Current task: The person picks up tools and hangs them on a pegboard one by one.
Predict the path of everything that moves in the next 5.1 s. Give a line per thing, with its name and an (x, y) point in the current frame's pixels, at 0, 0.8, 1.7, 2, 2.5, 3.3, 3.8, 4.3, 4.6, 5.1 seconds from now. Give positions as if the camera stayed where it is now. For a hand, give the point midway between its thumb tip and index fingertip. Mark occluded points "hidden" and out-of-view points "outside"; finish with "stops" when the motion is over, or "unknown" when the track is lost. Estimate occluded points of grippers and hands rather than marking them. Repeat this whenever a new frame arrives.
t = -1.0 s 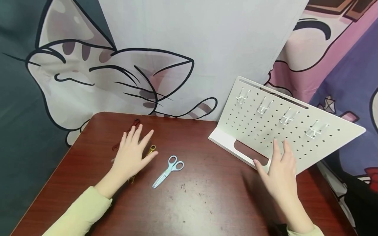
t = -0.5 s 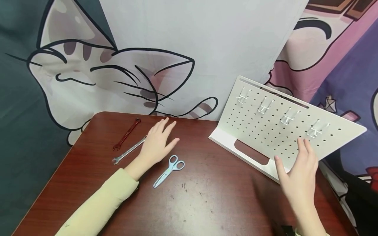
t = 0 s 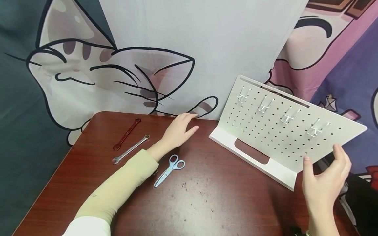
white pegboard stand: (274, 127) (274, 127) (274, 127) (273, 126) (273, 126) (250, 122) (238, 121) (222, 118) (215, 117) (207, 116)
left hand: (197, 121) (211, 114) (226, 115) (226, 115) (225, 116) (206, 114) (194, 116) (178, 117) (170, 119) unknown
right hand: (323, 151) (334, 153) (318, 152) (315, 152) (312, 150) (289, 139) (277, 132) (264, 126) (257, 123) (248, 120)

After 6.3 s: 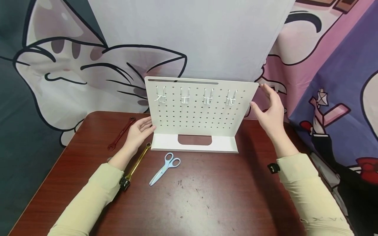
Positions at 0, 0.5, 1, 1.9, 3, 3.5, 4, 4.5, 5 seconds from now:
left hand: (151, 122) (151, 123) (150, 127) (154, 157) (161, 170) stops
right hand: (258, 93) (247, 85) (242, 86) stops

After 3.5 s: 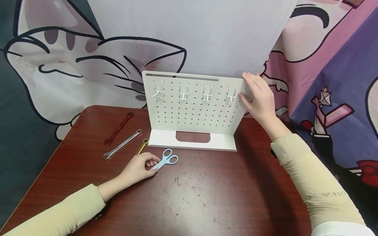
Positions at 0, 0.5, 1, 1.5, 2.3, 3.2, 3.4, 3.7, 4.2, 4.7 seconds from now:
light blue scissors: (162, 163) (163, 162) (162, 161) (163, 161) (161, 156) (160, 132) (156, 122) (149, 113) (149, 109) (154, 107)
left hand: (157, 167) (157, 166) (156, 166) (156, 166) (156, 162) (156, 140) (152, 131) (147, 122) (148, 115) (153, 114)

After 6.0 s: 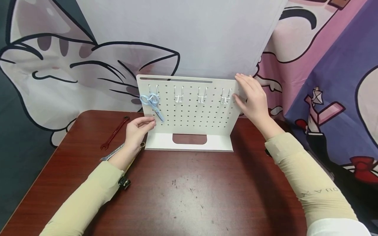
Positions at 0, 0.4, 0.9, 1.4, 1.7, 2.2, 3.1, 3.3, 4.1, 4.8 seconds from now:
gold wrench: (132, 162) (132, 162) (132, 162) (132, 162) (132, 162) (132, 161) (131, 160) (131, 160) (132, 153) (145, 144)
left hand: (153, 121) (147, 134) (136, 148) (132, 158) (131, 161) (132, 161) (130, 160) (131, 160) (132, 152) (145, 145)

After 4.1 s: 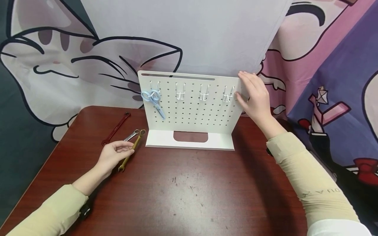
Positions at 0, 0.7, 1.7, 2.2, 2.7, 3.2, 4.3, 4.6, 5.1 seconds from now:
gold wrench: (132, 150) (146, 141) (172, 125) (174, 120) (175, 116) (177, 114) (181, 110) (180, 107) (180, 107)
left hand: (132, 149) (145, 143) (170, 125) (173, 119) (174, 115) (176, 114) (179, 112) (175, 116) (161, 126)

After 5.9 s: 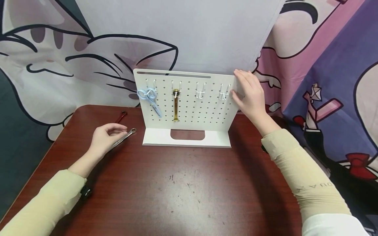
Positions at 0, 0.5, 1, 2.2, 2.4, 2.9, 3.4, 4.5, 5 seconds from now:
silver wrench: (117, 144) (117, 144) (117, 144) (117, 144) (117, 144) (117, 144) (119, 146) (133, 142) (149, 135)
left hand: (124, 130) (117, 136) (114, 141) (115, 144) (115, 145) (116, 145) (117, 147) (132, 143) (146, 136)

